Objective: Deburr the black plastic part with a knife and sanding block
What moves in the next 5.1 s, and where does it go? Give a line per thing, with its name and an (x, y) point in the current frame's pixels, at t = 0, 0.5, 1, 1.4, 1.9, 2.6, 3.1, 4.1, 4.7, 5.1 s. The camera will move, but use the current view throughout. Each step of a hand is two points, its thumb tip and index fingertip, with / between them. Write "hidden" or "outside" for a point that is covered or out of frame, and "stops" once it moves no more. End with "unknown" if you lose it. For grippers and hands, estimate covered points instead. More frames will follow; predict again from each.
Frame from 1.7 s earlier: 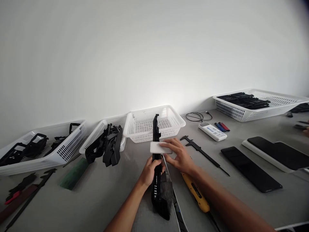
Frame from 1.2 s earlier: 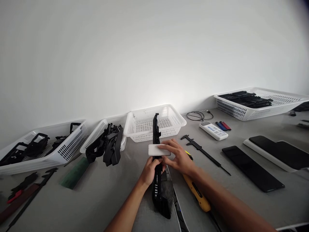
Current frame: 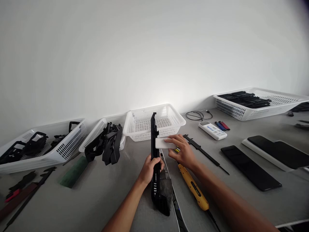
long black plastic part: (155, 157) (158, 151) (158, 151) (157, 151) (156, 151) (156, 151) (156, 151) (153, 142) stops
white sanding block: (165, 143) (168, 138) (164, 144) (163, 146) (164, 146) (161, 145) (162, 145) (168, 140) (161, 147) (163, 142)
left hand: (161, 157)/(161, 159) (164, 164)/(166, 154) (163, 162)/(163, 156) (162, 162)/(162, 157) (162, 161)/(161, 156) (162, 160)/(162, 155) (162, 160)/(161, 156) (161, 156)/(159, 155) (160, 154)/(159, 153) (163, 156)/(163, 150)
right hand: (171, 149)/(164, 142) (172, 143)/(167, 136) (169, 149)/(161, 143) (168, 151)/(160, 145) (170, 150)/(162, 144) (166, 149)/(159, 142) (166, 150)/(159, 143) (173, 146)/(166, 138) (167, 151)/(160, 143) (168, 146)/(163, 140)

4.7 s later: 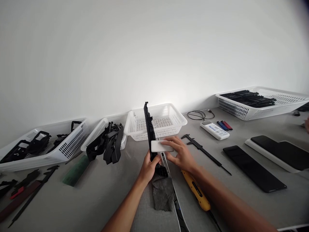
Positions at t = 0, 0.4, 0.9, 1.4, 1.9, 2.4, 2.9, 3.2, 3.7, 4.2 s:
long black plastic part: (152, 139) (152, 140) (154, 138) (151, 136) (150, 137) (157, 135) (165, 135) (166, 135) (167, 135) (170, 133)
white sanding block: (161, 146) (164, 141) (161, 147) (160, 146) (162, 147) (161, 142) (163, 143) (163, 141) (163, 141) (165, 138)
left hand: (161, 153)/(160, 153) (164, 155)/(164, 150) (160, 154)/(162, 155) (160, 154)/(161, 152) (160, 153)/(161, 152) (169, 161)/(170, 153) (166, 164)/(168, 158) (168, 162)/(168, 158) (169, 162)/(169, 156) (173, 169)/(172, 154)
right hand: (167, 150)/(161, 142) (168, 146)/(163, 139) (164, 153)/(158, 146) (165, 152)/(160, 144) (165, 152)/(162, 146) (163, 149)/(162, 141) (164, 155)/(160, 145) (163, 152)/(161, 143) (162, 151)/(163, 139) (165, 147)/(165, 137)

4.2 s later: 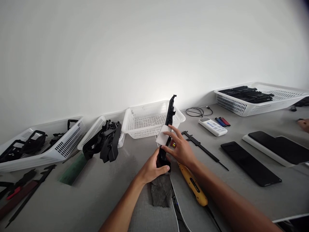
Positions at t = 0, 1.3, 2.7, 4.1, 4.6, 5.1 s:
long black plastic part: (168, 131) (148, 136) (149, 133) (148, 135) (148, 134) (150, 134)
white sanding block: (163, 135) (157, 149) (154, 150) (167, 139) (163, 150) (161, 153)
left hand: (171, 166)/(170, 151) (148, 148)/(149, 139) (145, 144)/(154, 144) (149, 145)/(155, 144) stops
right hand: (163, 145)/(163, 134) (161, 163)/(154, 147) (158, 162)/(154, 145) (165, 142)/(164, 136) (162, 162)/(157, 140) (154, 173)/(154, 136)

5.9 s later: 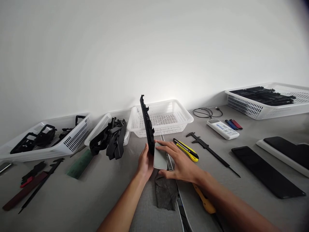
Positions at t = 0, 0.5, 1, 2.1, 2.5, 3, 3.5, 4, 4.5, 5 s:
long black plastic part: (150, 132) (146, 132) (150, 132) (154, 133) (153, 134) (156, 135) (166, 140) (165, 139) (166, 139) (163, 136)
white sanding block: (161, 157) (168, 146) (171, 142) (163, 150) (163, 148) (170, 143) (171, 145) (168, 145) (174, 138) (169, 143)
left hand: (148, 142)/(155, 142) (146, 141)/(152, 140) (148, 141)/(155, 141) (157, 146)/(162, 146) (156, 146)/(163, 146) (159, 146)/(165, 145) (161, 148)/(165, 161) (161, 149)/(165, 150) (164, 150)/(171, 153) (168, 155)/(170, 146)
right hand: (159, 174)/(154, 148) (163, 155)/(166, 138) (166, 149)/(170, 133) (160, 160)/(160, 143) (161, 159)/(162, 141) (166, 149)/(169, 134) (167, 151)/(167, 130) (164, 156)/(170, 140) (168, 146)/(174, 132) (165, 149)/(171, 131)

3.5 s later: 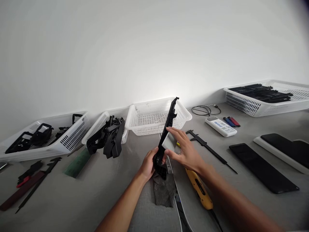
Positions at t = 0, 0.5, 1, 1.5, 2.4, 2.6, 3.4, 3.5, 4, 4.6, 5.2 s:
long black plastic part: (164, 138) (163, 137) (164, 137) (161, 134) (164, 131) (166, 134) (166, 134) (168, 135) (163, 134) (160, 148) (162, 159)
white sanding block: (169, 142) (166, 142) (172, 135) (167, 141) (168, 135) (181, 131) (178, 133) (171, 134) (165, 145) (168, 138) (165, 138)
left hand: (159, 146)/(164, 158) (159, 147)/(163, 148) (162, 148)/(169, 150) (166, 153)/(168, 144) (170, 157)/(174, 149) (170, 157)/(175, 147) (169, 157)/(175, 148) (169, 157)/(174, 147) (166, 153)/(171, 149) (161, 149)/(165, 145) (168, 153)/(170, 155)
right hand: (165, 149)/(165, 128) (162, 154)/(168, 138) (166, 143)/(173, 130) (163, 147)/(169, 129) (165, 143)/(170, 129) (181, 129)/(179, 126) (186, 126)/(184, 135) (180, 130)/(181, 140) (170, 138)/(177, 146) (176, 133)/(175, 136) (172, 138)/(171, 139)

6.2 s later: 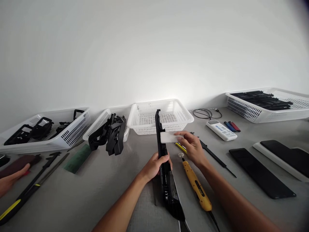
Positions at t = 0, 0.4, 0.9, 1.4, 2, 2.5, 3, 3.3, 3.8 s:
long black plastic part: (164, 160) (165, 162) (165, 162) (165, 162) (165, 162) (166, 165) (167, 168) stops
white sanding block: (170, 137) (169, 138) (176, 131) (168, 141) (172, 137) (178, 125) (179, 135) (177, 138) (172, 139)
left hand: (170, 154)/(170, 160) (173, 157)/(171, 161) (172, 158)/(170, 160) (172, 157)/(170, 160) (166, 151)/(171, 150) (160, 145)/(169, 148) (162, 148)/(166, 153) (165, 150)/(167, 154) (166, 153)/(172, 154)
right hand: (177, 137)/(173, 137) (177, 139)/(172, 137) (184, 131)/(183, 138) (174, 137)/(180, 148) (180, 132)/(185, 144) (185, 131)/(182, 131) (186, 135)/(184, 133) (184, 137)/(181, 135) (181, 136)/(178, 134)

